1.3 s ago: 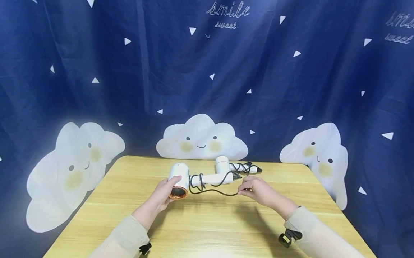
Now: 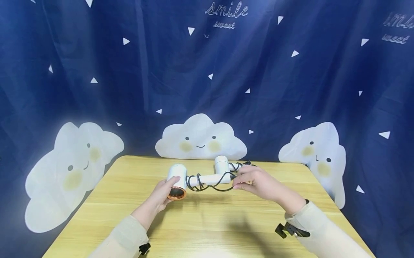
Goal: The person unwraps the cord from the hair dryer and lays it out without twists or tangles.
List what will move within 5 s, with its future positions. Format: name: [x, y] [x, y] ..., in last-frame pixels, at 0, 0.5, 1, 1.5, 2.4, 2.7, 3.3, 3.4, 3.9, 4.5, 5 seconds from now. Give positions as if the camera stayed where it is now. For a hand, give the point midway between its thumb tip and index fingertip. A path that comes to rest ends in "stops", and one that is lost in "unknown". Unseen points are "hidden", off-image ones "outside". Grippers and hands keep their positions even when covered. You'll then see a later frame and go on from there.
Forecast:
right hand: [232, 190] [231, 178] [231, 169] [229, 160] [231, 149] [232, 147] [233, 151] [233, 152] [234, 158] [236, 166] [238, 171]

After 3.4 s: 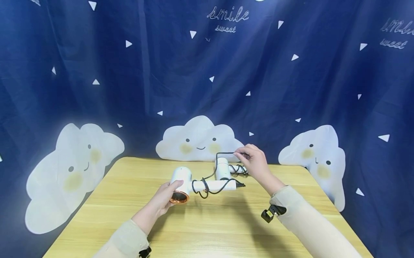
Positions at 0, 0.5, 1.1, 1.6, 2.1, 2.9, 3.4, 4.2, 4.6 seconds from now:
black power cord with plug: [206, 184] [206, 186] [205, 186] [203, 187] [202, 188] [202, 189] [205, 192] [210, 196] [212, 193]
right hand: [234, 154] [234, 160] [237, 168] [238, 173] [240, 177] [242, 182] [244, 184] [250, 175] [251, 168]

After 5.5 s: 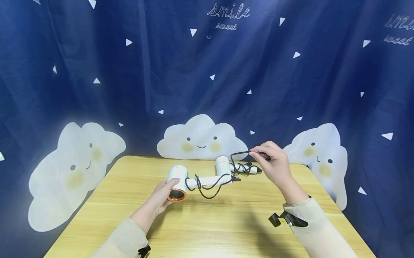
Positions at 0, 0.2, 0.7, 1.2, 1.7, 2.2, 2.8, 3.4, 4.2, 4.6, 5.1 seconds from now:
black power cord with plug: [211, 196] [211, 196] [214, 191] [214, 184] [213, 179] [211, 173] [209, 173] [212, 179] [216, 182] [214, 184] [216, 189]
right hand: [250, 153] [252, 150] [253, 139] [254, 126] [252, 116] [245, 110] [244, 118] [242, 132] [250, 149] [257, 155] [267, 162]

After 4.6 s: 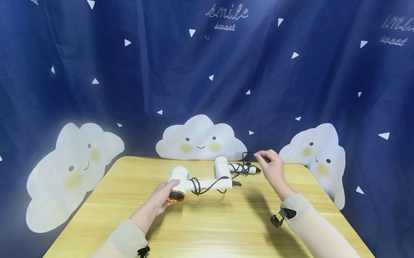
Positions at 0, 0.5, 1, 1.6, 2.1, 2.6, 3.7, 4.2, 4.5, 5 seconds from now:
black power cord with plug: [213, 184] [215, 189] [215, 189] [215, 189] stops
right hand: [255, 155] [266, 161] [273, 166] [280, 173] [284, 180] [287, 187] [286, 191] stops

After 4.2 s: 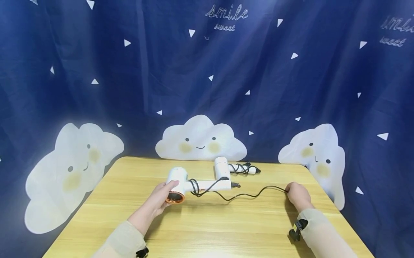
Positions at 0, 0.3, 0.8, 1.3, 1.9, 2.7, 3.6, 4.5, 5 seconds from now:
right hand: [288, 193] [289, 193] [289, 192] [286, 190] [277, 185] [263, 183] [243, 185] [226, 189] [219, 193]

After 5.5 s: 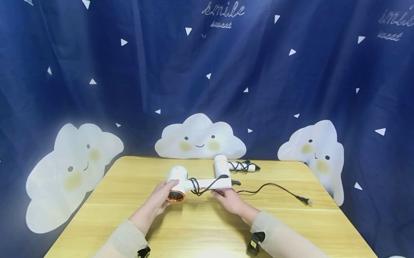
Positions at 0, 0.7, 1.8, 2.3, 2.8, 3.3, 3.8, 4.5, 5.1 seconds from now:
black power cord with plug: [216, 191] [211, 194] [204, 198] [205, 193] [207, 184] [210, 175] [212, 170] [214, 171] [215, 177]
right hand: [210, 193] [206, 197] [206, 199] [208, 193] [213, 181] [216, 171] [217, 165] [221, 166] [221, 175]

